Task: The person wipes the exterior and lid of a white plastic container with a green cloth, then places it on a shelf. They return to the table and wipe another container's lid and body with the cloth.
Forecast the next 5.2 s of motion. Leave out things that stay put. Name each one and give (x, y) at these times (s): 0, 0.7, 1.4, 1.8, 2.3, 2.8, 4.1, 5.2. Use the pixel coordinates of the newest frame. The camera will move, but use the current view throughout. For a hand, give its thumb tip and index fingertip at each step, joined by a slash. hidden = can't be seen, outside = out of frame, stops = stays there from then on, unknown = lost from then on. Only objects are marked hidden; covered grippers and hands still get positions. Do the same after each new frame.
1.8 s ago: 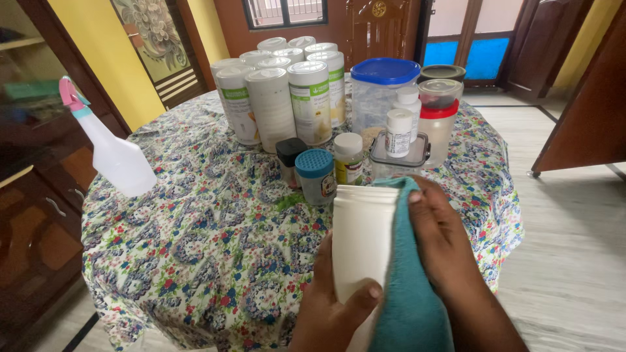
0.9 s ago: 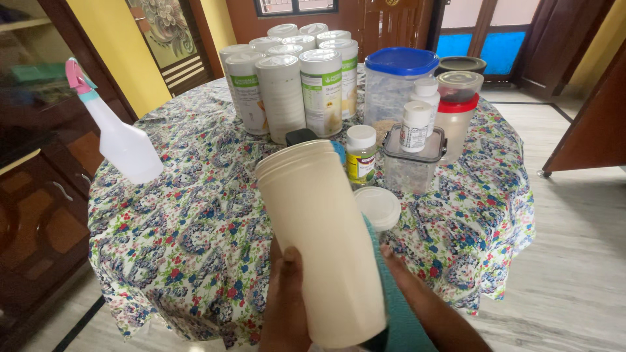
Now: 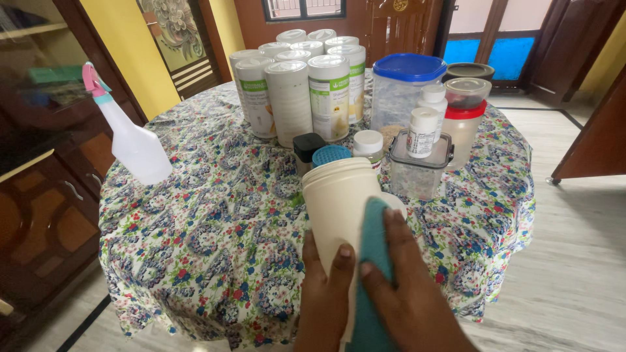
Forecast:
white plastic container: (347, 240) (348, 253) (334, 258) (360, 265) (319, 266) (354, 276) (365, 265) (334, 251)
teal green cloth: (374, 274) (376, 262) (365, 261) (397, 300) (381, 305) (409, 302) (408, 295) (367, 297)
left hand: (341, 248)/(319, 232) (330, 249)/(366, 232) (344, 259)/(317, 227) (344, 253)/(329, 225) (285, 247)/(270, 227) (321, 253)/(308, 223) (331, 260)/(336, 226) (338, 258)/(305, 218)
right hand: (371, 267)/(392, 217) (376, 236)/(369, 197) (359, 257)/(348, 216) (407, 229)/(402, 200) (380, 266)/(366, 240) (403, 232)/(391, 193) (432, 228)/(407, 186) (370, 267)/(387, 207)

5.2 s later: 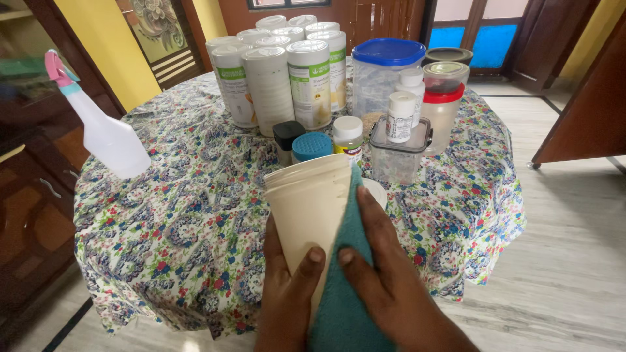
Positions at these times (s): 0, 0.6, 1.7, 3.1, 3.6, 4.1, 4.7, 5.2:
white plastic container: (313, 240) (294, 245) (279, 245) (316, 259) (291, 243) (304, 256) (341, 267) (347, 269)
teal green cloth: (344, 284) (354, 293) (314, 277) (355, 260) (326, 271) (362, 299) (392, 287) (392, 304)
left hand: (314, 246)/(285, 207) (281, 246)/(253, 222) (281, 250)/(255, 222) (335, 266)/(302, 223) (299, 243)/(259, 219) (282, 250)/(276, 220) (310, 254)/(296, 219) (331, 251)/(303, 215)
right hand: (348, 254)/(365, 194) (349, 262)/(347, 217) (318, 302)/(309, 243) (349, 276)/(341, 220) (328, 294)/(324, 235) (358, 270)/(355, 226) (392, 249)/(388, 211) (400, 231)/(381, 210)

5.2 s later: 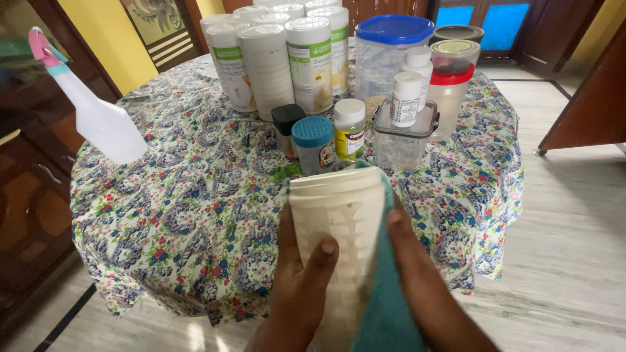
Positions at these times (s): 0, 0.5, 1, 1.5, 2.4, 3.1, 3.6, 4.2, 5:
white plastic container: (339, 254) (288, 248) (334, 257) (308, 242) (276, 234) (323, 234) (287, 218) (330, 231) (306, 247)
teal green cloth: (386, 288) (369, 305) (401, 279) (342, 251) (322, 275) (361, 274) (326, 231) (357, 275) (352, 297)
left hand: (323, 236)/(294, 199) (253, 234)/(236, 208) (297, 238)/(285, 205) (296, 235)/(302, 212) (235, 222)/(239, 208) (293, 239)/(282, 203) (302, 220)/(271, 200) (318, 234)/(309, 197) (280, 243)/(267, 201)
right hand: (395, 215)/(376, 193) (362, 239)/(339, 243) (393, 211)/(367, 179) (351, 262)/(343, 214) (323, 288)/(326, 224) (368, 232)/(369, 178) (329, 272)/(324, 214) (361, 232)/(379, 176) (352, 249)/(361, 202)

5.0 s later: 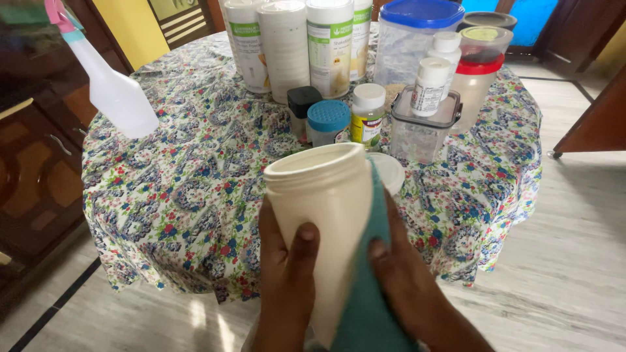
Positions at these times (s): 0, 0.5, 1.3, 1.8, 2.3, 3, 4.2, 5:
white plastic container: (328, 235) (333, 232) (353, 231) (274, 230) (260, 216) (318, 242) (284, 244) (286, 229)
teal green cloth: (370, 288) (375, 277) (386, 294) (324, 265) (320, 271) (377, 289) (348, 260) (354, 277)
left hand: (305, 228)/(287, 185) (310, 233)/(307, 194) (354, 250)/(295, 186) (222, 215)/(266, 189) (206, 203)/(228, 185) (280, 230)/(301, 203) (230, 251)/(281, 217) (231, 228)/(284, 200)
right hand: (374, 240)/(382, 193) (386, 235)/(387, 185) (415, 251)/(403, 198) (329, 321)/(334, 236) (322, 306)/(329, 225) (380, 249)/(377, 190) (334, 306)/(348, 199) (343, 290)/(356, 203)

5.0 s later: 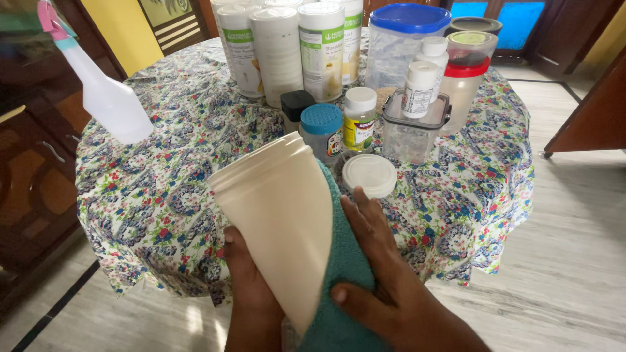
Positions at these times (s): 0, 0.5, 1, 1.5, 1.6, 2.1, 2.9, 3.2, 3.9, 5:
white plastic container: (280, 230) (283, 221) (329, 231) (300, 190) (284, 177) (283, 164) (236, 147) stops
teal green cloth: (346, 274) (330, 299) (358, 289) (365, 283) (351, 281) (339, 279) (452, 232) (473, 232) (409, 255) (395, 244)
round white lid: (370, 176) (370, 176) (370, 176) (370, 176) (370, 176) (370, 176) (370, 176) (373, 176) (352, 204) (351, 217)
left hand: (225, 229)/(278, 201) (247, 216)/(256, 205) (315, 229)/(299, 201) (282, 219)/(199, 195) (300, 207)/(193, 183) (312, 193)/(209, 185) (348, 193)/(331, 165) (394, 203)/(370, 175) (312, 212)/(343, 191) (328, 228)/(309, 194)
right hand: (336, 288)/(347, 202) (336, 256)/(342, 209) (380, 202)/(373, 170) (387, 236)/(363, 235) (386, 239)/(363, 238) (367, 242)/(352, 237) (501, 194)/(505, 168) (538, 194)/(549, 168) (395, 230)/(391, 191) (372, 256)/(368, 201)

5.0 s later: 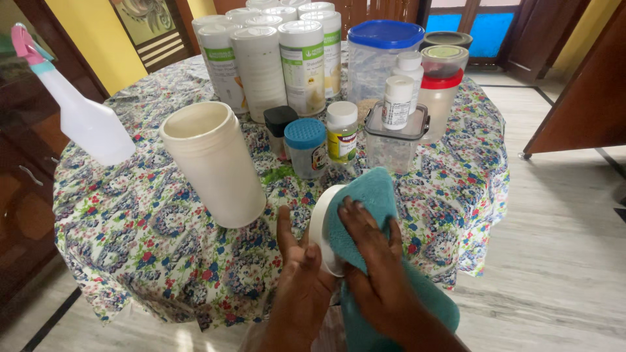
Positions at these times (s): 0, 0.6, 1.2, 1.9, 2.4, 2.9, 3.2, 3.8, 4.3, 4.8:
teal green cloth: (377, 254) (345, 264) (328, 262) (323, 268) (328, 290) (323, 296) (339, 291) (353, 261) (394, 276) (321, 287)
round white lid: (331, 230) (296, 231) (305, 238) (307, 239) (302, 226) (301, 234) (300, 234) (333, 225) (363, 235) (303, 238)
left hand: (309, 241)/(291, 206) (272, 230)/(308, 215) (271, 233)/(306, 208) (276, 238)/(297, 204) (283, 225)/(301, 194) (277, 217)/(295, 192) (259, 227)/(277, 210) (313, 238)/(336, 224) (350, 253)/(365, 243) (296, 238)/(304, 212)
right hand: (354, 267)/(348, 212) (312, 304)/(302, 257) (318, 268)/(309, 228) (314, 293)/(300, 262) (326, 254)/(316, 218) (330, 260)/(319, 234) (349, 251)/(340, 242) (370, 226)/(366, 179) (382, 203)/(367, 198) (317, 289)/(305, 234)

